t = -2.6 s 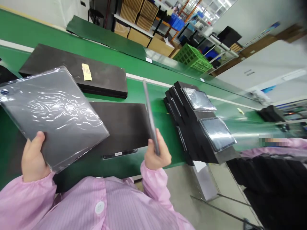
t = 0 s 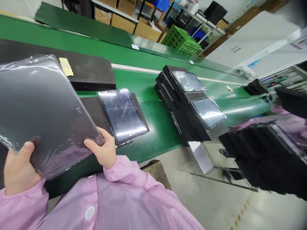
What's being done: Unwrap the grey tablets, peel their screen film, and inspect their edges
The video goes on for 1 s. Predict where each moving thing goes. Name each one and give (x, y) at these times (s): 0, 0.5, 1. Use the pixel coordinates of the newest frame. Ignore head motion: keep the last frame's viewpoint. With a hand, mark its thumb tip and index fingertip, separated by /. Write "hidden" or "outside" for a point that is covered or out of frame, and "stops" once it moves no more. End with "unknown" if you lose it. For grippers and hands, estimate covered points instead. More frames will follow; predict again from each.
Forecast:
grey tablet in clear wrap: (46, 115) (46, 111) (73, 117)
right hand: (83, 141)/(88, 127) (104, 128)/(103, 124) (91, 145)/(80, 143)

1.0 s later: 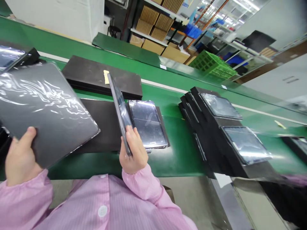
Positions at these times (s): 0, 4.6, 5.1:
grey tablet in clear wrap: (120, 114) (114, 124) (114, 124)
grey tablet in clear wrap: (48, 115) (65, 111) (50, 125)
right hand: (124, 140)/(127, 133) (52, 158)/(50, 145) (31, 164)/(17, 154)

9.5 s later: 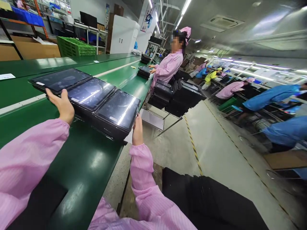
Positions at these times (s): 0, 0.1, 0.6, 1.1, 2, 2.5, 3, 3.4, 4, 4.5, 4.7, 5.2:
grey tablet in clear wrap: (61, 79) (60, 78) (62, 78) (67, 84) stops
black foam sheet: (89, 99) (88, 98) (92, 97) (81, 109) hidden hidden hidden hidden hidden hidden hidden hidden
left hand: (66, 93)/(45, 89) (72, 94)/(49, 90) (69, 89)/(52, 90) unknown

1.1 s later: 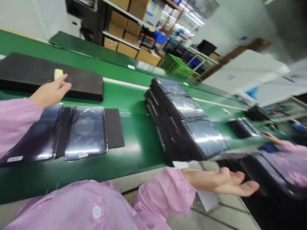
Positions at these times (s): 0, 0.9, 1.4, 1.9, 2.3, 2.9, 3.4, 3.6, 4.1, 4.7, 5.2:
grey tablet with screen film: (36, 134) (36, 129) (34, 124) stops
clear plastic screen film: (36, 134) (38, 130) (37, 127) (38, 125) (8, 135) outside outside outside (33, 126) stops
left hand: (71, 85)/(69, 78) (15, 160)/(11, 151) outside/(8, 160) outside outside/(2, 170) unknown
right hand: (225, 167)/(269, 173) (56, 107)/(57, 103) (64, 126)/(62, 124) (56, 133)/(53, 131) (20, 141)/(37, 112) outside outside (20, 145)/(20, 132) (105, 124)/(108, 120) (111, 138)/(109, 139) (104, 134)/(105, 126)

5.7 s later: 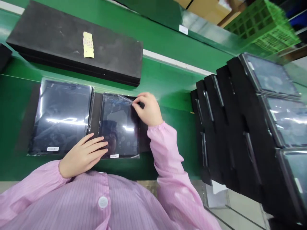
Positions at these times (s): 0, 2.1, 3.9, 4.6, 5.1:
grey tablet with screen film: (62, 118) (54, 124) (50, 130) (75, 158) (93, 132)
grey tablet with screen film: (120, 126) (102, 127) (87, 110) (99, 145) (112, 127)
clear plastic screen film: (62, 118) (56, 124) hidden hidden hidden
left hand: (101, 152)/(108, 151) (40, 121)/(47, 118) unknown
right hand: (132, 106)/(131, 107) (119, 132)/(119, 122) unknown

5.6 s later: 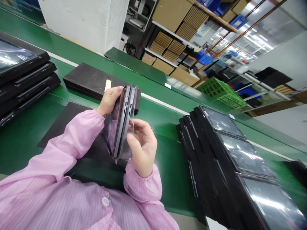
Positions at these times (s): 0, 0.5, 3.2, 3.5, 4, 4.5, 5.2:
grey tablet with screen film: (119, 123) (120, 130) (110, 111) (109, 111) (114, 117) (120, 123) (123, 120)
grey tablet with screen film: (127, 123) (128, 132) (114, 111) (114, 111) (120, 117) (126, 123) (131, 120)
left hand: (121, 83)/(126, 98) (121, 89)/(128, 101) (105, 71)/(115, 87) (104, 68)/(114, 87) (112, 72)/(122, 89) (129, 74)/(130, 93) (134, 82)/(131, 93)
right hand: (127, 133)/(129, 122) (124, 140)/(132, 123) (112, 147)/(112, 114) (114, 147)/(113, 115) (116, 144)/(115, 116) (122, 143)/(118, 118) (128, 148)/(122, 131)

